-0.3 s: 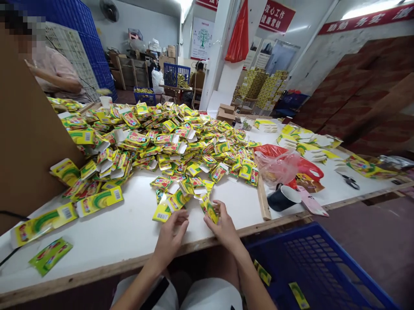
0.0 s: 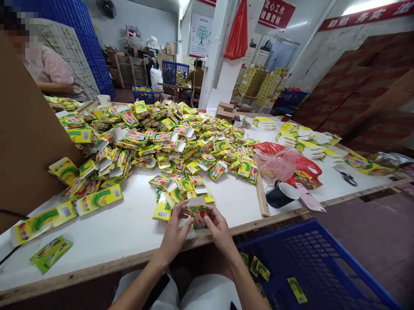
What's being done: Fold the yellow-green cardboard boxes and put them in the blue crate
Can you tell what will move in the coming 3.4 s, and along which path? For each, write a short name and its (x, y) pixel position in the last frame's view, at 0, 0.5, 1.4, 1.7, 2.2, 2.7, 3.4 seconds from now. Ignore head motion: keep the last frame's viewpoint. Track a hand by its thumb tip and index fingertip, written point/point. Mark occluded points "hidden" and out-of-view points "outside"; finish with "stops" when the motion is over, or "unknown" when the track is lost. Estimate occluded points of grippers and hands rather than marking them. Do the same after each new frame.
yellow-green cardboard box: (197, 213) (204, 221) (205, 222) (205, 223) hidden hidden hidden
yellow-green cardboard box: (204, 196) (204, 196) (204, 196) (204, 196) (205, 199) (213, 218) (201, 223)
left hand: (192, 217)/(189, 202) (199, 213)/(198, 205) (203, 206)/(205, 205) (205, 211)/(207, 206) (192, 206)/(199, 204) (202, 212)/(200, 201) (197, 214)/(198, 206)
right hand: (205, 216)/(203, 208) (210, 216)/(209, 206) (208, 205)/(206, 205) (207, 208)/(205, 207) (252, 224)/(248, 221) (212, 216)/(219, 205) (204, 208)/(201, 203)

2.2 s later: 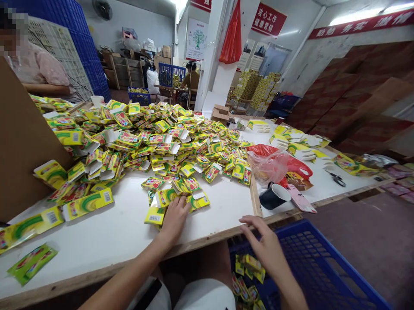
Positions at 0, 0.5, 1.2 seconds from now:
yellow-green cardboard box: (197, 202) (201, 220) (191, 226)
left hand: (185, 209)/(192, 207) (195, 216)/(193, 204) (189, 218)/(191, 209)
right hand: (244, 227)/(240, 223) (205, 219)/(212, 208) (197, 211)/(194, 207)

